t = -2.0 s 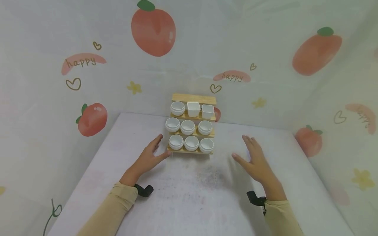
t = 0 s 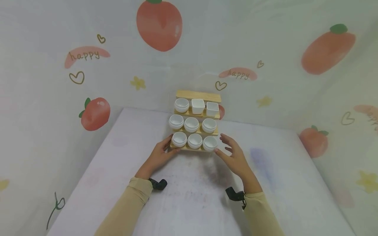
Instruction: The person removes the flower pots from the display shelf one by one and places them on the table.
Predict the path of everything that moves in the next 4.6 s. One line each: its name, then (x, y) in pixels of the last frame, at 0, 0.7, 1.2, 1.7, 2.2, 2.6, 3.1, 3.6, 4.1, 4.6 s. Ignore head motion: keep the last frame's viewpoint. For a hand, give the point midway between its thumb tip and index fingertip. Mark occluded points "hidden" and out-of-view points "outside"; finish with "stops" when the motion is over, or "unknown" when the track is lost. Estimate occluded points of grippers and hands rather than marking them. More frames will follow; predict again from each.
round white ceramic flower pot: (210, 144) (210, 144) (210, 143) (210, 142) (210, 143) (210, 143) (212, 143) (215, 144) (216, 144) (218, 144)
right hand: (216, 142) (211, 141) (210, 142) (209, 141) (209, 142) (209, 142) (211, 143) (213, 144) (215, 144) (217, 145)

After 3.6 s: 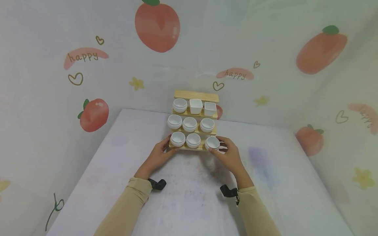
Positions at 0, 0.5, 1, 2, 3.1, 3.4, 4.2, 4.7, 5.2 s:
round white ceramic flower pot: (213, 144) (214, 143) (216, 143) (218, 144) (225, 148) (227, 150) (231, 153) (233, 155) (232, 156)
right hand: (211, 143) (213, 143) (215, 144) (217, 145) (224, 148) (226, 150) (230, 153) (232, 155) (232, 156)

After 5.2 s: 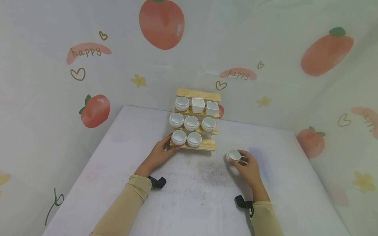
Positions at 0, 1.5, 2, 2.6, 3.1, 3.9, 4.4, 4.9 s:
right hand: (233, 156) (235, 156) (233, 151) (221, 145) (210, 143) (201, 142) (198, 142) (196, 141)

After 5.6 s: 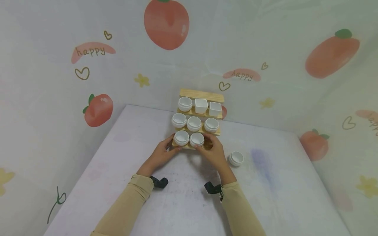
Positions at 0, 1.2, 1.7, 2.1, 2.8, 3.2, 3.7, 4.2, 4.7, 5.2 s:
round white ceramic flower pot: (197, 140) (197, 140) (198, 141) (199, 141) (203, 142) (206, 143) (210, 144) (217, 147) (223, 148) (231, 148)
right hand: (196, 141) (196, 140) (197, 141) (197, 141) (202, 142) (205, 143) (209, 144) (216, 147) (222, 148) (230, 149)

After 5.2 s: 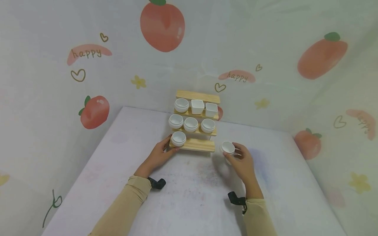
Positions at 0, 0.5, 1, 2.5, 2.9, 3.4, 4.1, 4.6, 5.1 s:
round white ceramic flower pot: (227, 148) (238, 152) (248, 155) (247, 158) stops
right hand: (226, 148) (238, 152) (247, 155) (249, 159) (249, 159) (250, 159) (250, 150) (238, 142) (218, 140)

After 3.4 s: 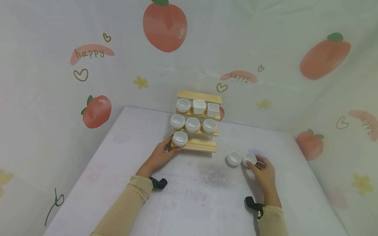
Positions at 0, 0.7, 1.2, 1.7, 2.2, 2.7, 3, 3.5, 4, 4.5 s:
round white ceramic flower pot: (180, 138) (180, 138) (180, 138) (180, 138) (180, 138) (180, 138) (180, 138) (180, 138) (183, 139) (199, 142)
right hand: (251, 160) (252, 151) (239, 142) (220, 140) (197, 141) (182, 142) (180, 140) (178, 139) (181, 139) (198, 143)

